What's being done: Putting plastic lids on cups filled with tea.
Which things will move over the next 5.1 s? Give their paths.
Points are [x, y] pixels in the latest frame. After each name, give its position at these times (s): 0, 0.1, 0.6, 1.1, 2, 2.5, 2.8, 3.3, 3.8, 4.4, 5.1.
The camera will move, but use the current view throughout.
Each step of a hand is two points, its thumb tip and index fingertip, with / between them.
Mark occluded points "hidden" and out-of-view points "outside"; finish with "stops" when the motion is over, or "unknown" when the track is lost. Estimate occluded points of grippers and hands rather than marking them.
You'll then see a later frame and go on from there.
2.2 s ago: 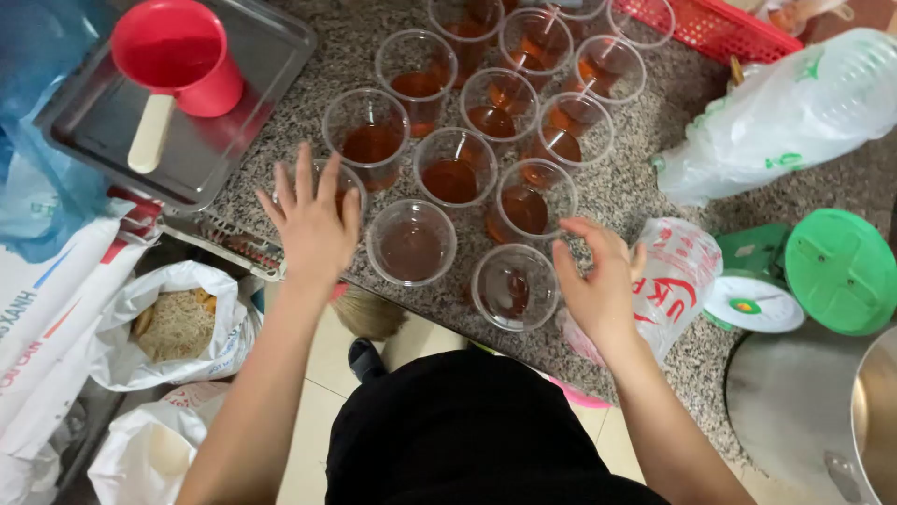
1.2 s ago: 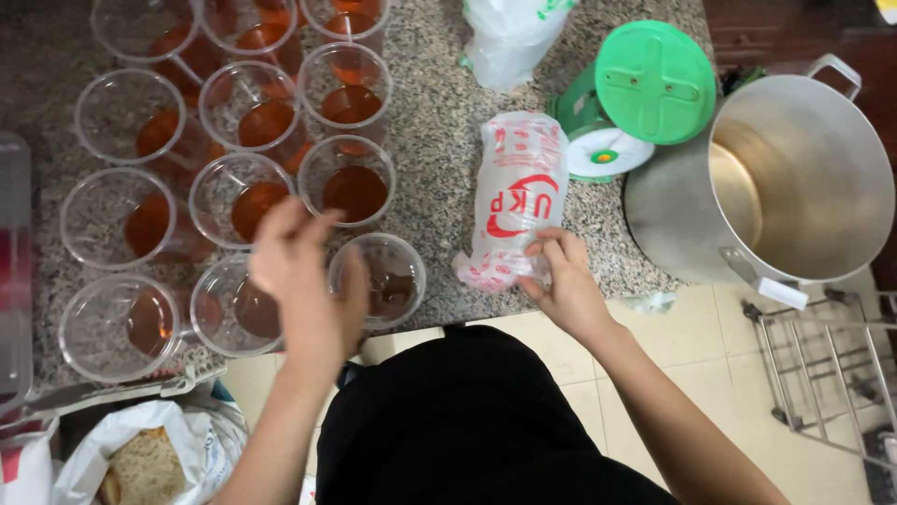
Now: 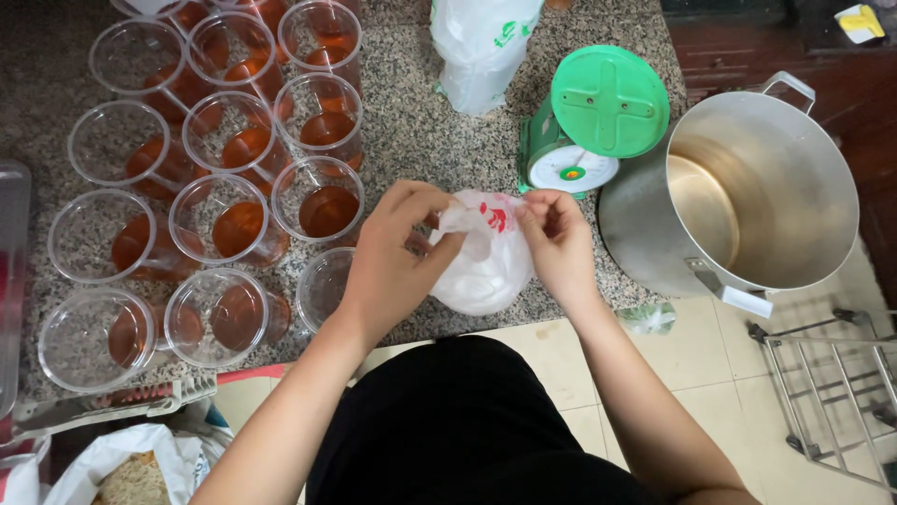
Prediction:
plastic sleeve of lids with red print: [481, 252] [480, 252] [471, 220] [453, 192] [498, 180] [535, 121] [550, 121] [592, 116] [518, 219] [445, 228] [467, 235]
left hand: [462, 238]/[457, 207] [459, 222]/[454, 203] [413, 172]/[424, 143] [375, 150]/[389, 119] [442, 153]/[440, 98] [534, 63]/[536, 75] outside [423, 210]/[396, 152] [401, 163]/[406, 154] [488, 240]/[487, 200] [437, 242]/[423, 200]
right hand: [519, 211]/[521, 203] [530, 218]/[534, 202] [547, 199]/[540, 203] [723, 72]/[691, 103] [591, 72]/[587, 77] [498, 191]/[566, 150] [618, 84]/[590, 105] [727, 61]/[713, 25] [629, 224]/[604, 195] [541, 225]/[537, 208] [542, 213]/[534, 214]

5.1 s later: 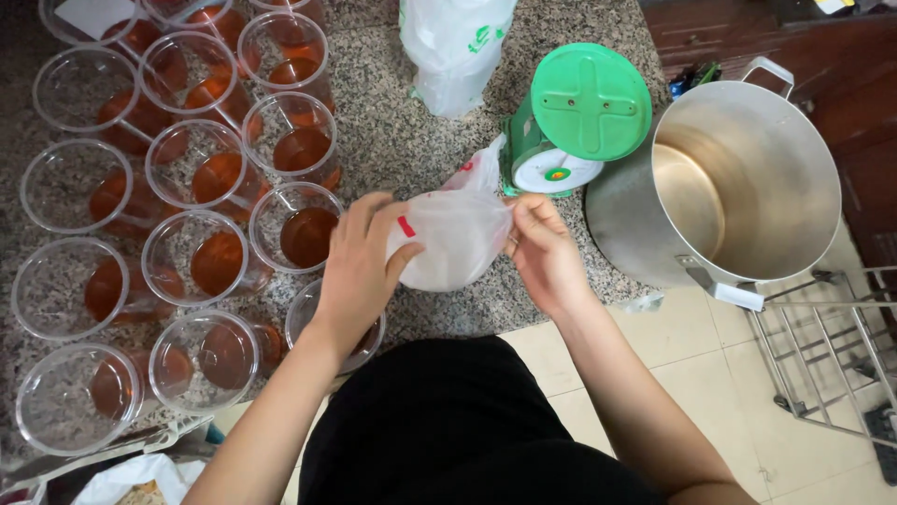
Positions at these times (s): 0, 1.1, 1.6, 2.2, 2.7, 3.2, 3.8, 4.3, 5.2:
plastic sleeve of lids with red print: [448, 236] [467, 238] [446, 236] [449, 241] [451, 242] [451, 246] [447, 239] [443, 240] [446, 265]
left hand: [417, 247]/[399, 206] [474, 223]/[473, 215] [470, 227]/[463, 225] [465, 217]/[463, 215] [458, 211]/[457, 206] [463, 220]/[452, 215] [453, 209]/[451, 207] [447, 207]/[446, 206] [456, 235]/[449, 242]
right hand: [523, 208]/[515, 209] [502, 210]/[500, 210] [483, 226]/[479, 213] [476, 213]/[483, 215] [483, 198]/[487, 193] [473, 221]/[470, 214] [463, 204]/[468, 206] [495, 156]/[484, 155] [487, 159]/[478, 157]

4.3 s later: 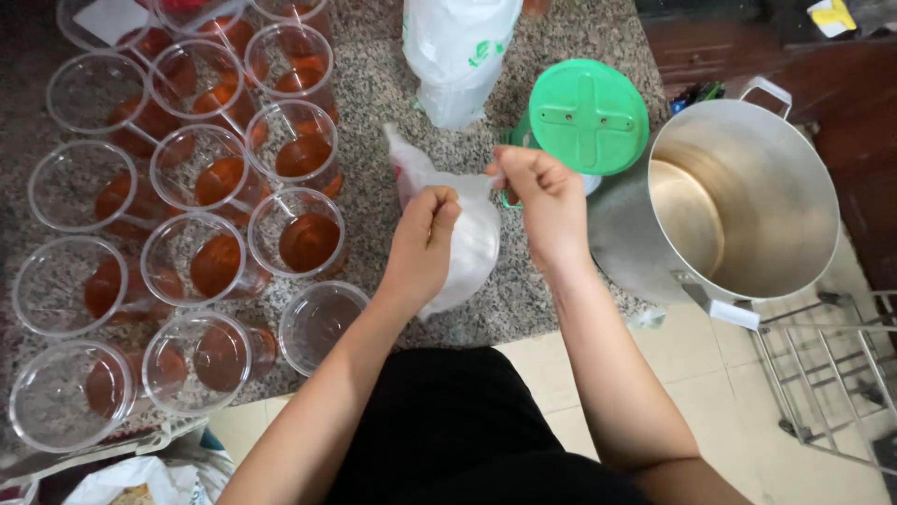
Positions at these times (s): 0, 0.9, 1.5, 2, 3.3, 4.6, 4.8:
plastic sleeve of lids with red print: [451, 238] [454, 264] [448, 279] stops
left hand: [455, 205]/[455, 203] [465, 235]/[458, 241] [464, 257]/[464, 253] [470, 290]/[449, 285] [471, 275]/[461, 272] [459, 244]/[438, 233] [465, 255]/[455, 257]
right hand: [506, 154]/[495, 152] [497, 156]/[488, 153] [496, 248]/[492, 247] [502, 278]/[504, 272] [486, 267]/[494, 263] [472, 256]/[478, 258] [476, 250]/[478, 254]

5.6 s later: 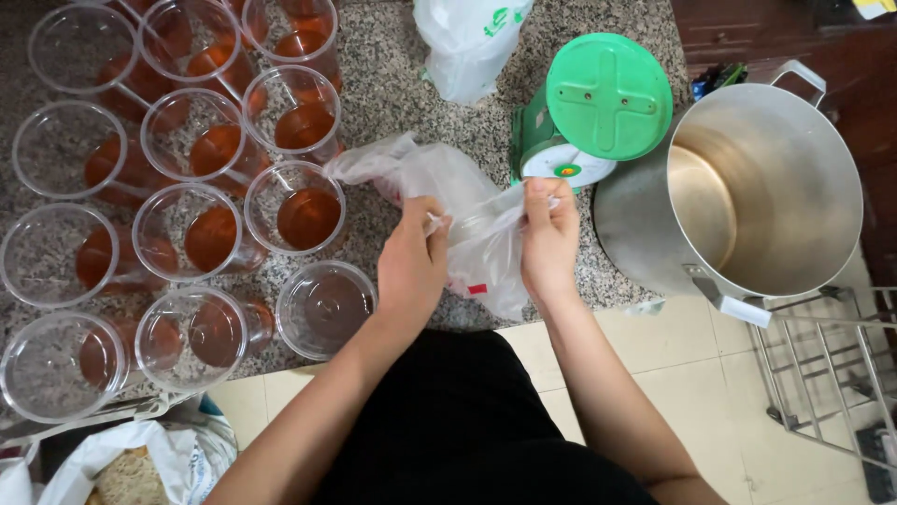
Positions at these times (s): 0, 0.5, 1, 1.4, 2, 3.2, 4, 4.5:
plastic sleeve of lids with red print: [455, 217] [443, 203] [450, 201] [451, 201] [454, 197] [446, 197] stops
stack of clear plastic lids: hidden hidden hidden hidden [488, 279] [397, 247] [275, 408] [255, 392]
left hand: [440, 221]/[433, 216] [459, 274]/[458, 260] [464, 274]/[464, 259] [465, 276]/[465, 258] [472, 286]/[476, 264] [362, 271]/[375, 246] [234, 427]/[300, 341] [239, 412]/[269, 317]
right hand: [540, 185]/[535, 196] [516, 226]/[509, 229] [527, 249]/[532, 248] [502, 269]/[518, 248] [515, 272]/[516, 275] [483, 249]/[482, 206] [278, 375]/[242, 340] [267, 427]/[240, 312]

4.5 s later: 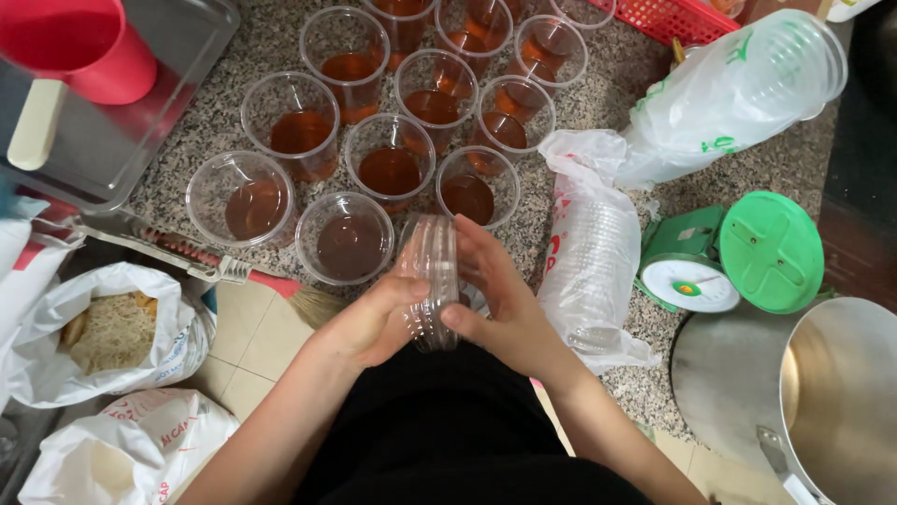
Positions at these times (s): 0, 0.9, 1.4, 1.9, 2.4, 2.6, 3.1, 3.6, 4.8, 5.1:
stack of clear plastic lids: [430, 282] [436, 264] [432, 263] [428, 267] [428, 270] [429, 270] [430, 270] [430, 270] [418, 279] [417, 279]
left hand: [420, 287]/[454, 237] [391, 261]/[390, 222] [397, 270]/[411, 267] [411, 291]/[410, 277] [410, 291]/[407, 274] [412, 289]/[413, 274] [412, 286]/[427, 277] [412, 288]/[425, 282] [398, 291]/[409, 289] [405, 284]/[416, 282]
right hand: [446, 312]/[461, 216] [437, 312]/[484, 209] [426, 333]/[469, 208] [431, 344]/[461, 207] [435, 348]/[459, 209] [435, 346]/[458, 208] [429, 339]/[460, 208] [428, 341]/[459, 209] [431, 339]/[441, 222] [424, 327]/[440, 223]

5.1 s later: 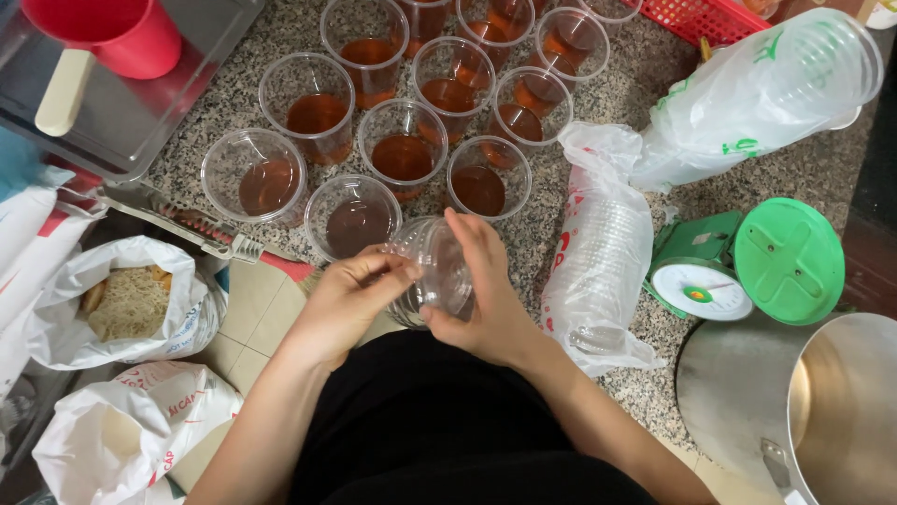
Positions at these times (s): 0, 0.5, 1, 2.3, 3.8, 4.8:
stack of clear plastic lids: [425, 271] [424, 270] [383, 264] [374, 262] [313, 272] [339, 266]
clear plastic lid: hidden [457, 257] [490, 171] [487, 182] stops
left hand: [412, 275]/[423, 275] [409, 269]/[417, 267] [322, 263]/[342, 260] [314, 269]/[332, 267] [257, 282]/[274, 276] [286, 270]/[303, 266]
right hand: [428, 319]/[451, 217] [452, 274]/[465, 205] [476, 183]/[521, 117] [448, 189]/[467, 141] [350, 159]/[359, 91] [344, 148]/[346, 100]

